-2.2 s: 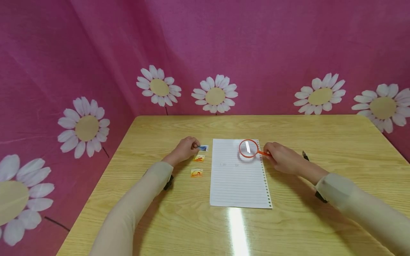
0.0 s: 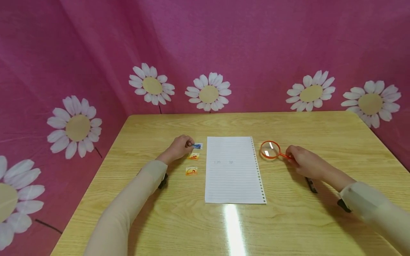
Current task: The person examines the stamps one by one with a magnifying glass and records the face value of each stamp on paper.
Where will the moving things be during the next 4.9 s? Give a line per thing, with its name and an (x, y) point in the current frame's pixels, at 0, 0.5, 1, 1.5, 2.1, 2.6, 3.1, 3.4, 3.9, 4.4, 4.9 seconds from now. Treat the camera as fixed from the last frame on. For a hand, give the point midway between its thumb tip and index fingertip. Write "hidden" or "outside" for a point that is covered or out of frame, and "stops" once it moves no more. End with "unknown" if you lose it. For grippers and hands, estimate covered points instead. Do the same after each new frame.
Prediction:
orange magnifying glass: (274, 151) (275, 152) (277, 153) (277, 157) stops
left hand: (196, 146) (197, 146) (197, 145) (197, 145) (196, 145) (197, 146) (203, 158) (206, 168) (210, 185) (210, 191) (210, 191)
right hand: (287, 157) (287, 158) (288, 160) (285, 167) (280, 172) (281, 166) (289, 156) (291, 152) (295, 153) (296, 155) (296, 149)

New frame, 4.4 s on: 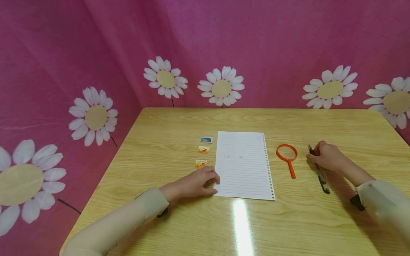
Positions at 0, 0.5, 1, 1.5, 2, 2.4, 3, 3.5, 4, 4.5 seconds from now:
black pen: (319, 169) (320, 168) (322, 168) (322, 166) (312, 157) (320, 136) (327, 153) (312, 156) (300, 153) (285, 152)
right hand: (310, 154) (311, 148) (310, 150) (315, 151) (309, 152) (304, 149) (297, 153) (286, 155) (276, 154) (266, 154)

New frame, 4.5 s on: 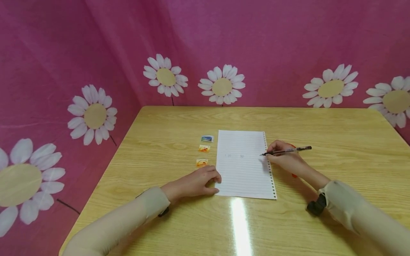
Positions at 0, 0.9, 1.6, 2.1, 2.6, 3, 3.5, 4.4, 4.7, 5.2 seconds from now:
black pen: (286, 151) (278, 150) (279, 150) (280, 149) (281, 149) stops

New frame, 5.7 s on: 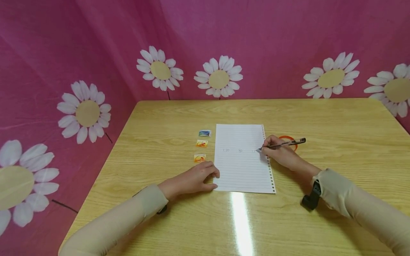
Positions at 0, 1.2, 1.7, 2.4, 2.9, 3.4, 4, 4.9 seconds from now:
black pen: (282, 145) (283, 144) (284, 145) (292, 144) (301, 144) (315, 145) (331, 146) (341, 147)
right hand: (263, 147) (263, 148) (263, 147) (269, 145) (276, 144) (288, 144) (300, 144) (311, 140)

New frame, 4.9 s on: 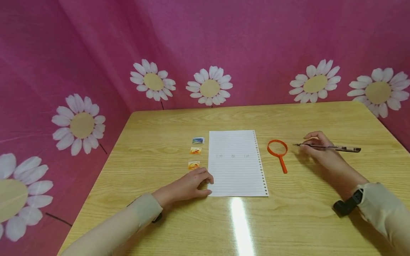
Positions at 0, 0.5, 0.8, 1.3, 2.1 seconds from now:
black pen: (327, 147) (328, 148) (329, 148) (314, 158) (311, 160)

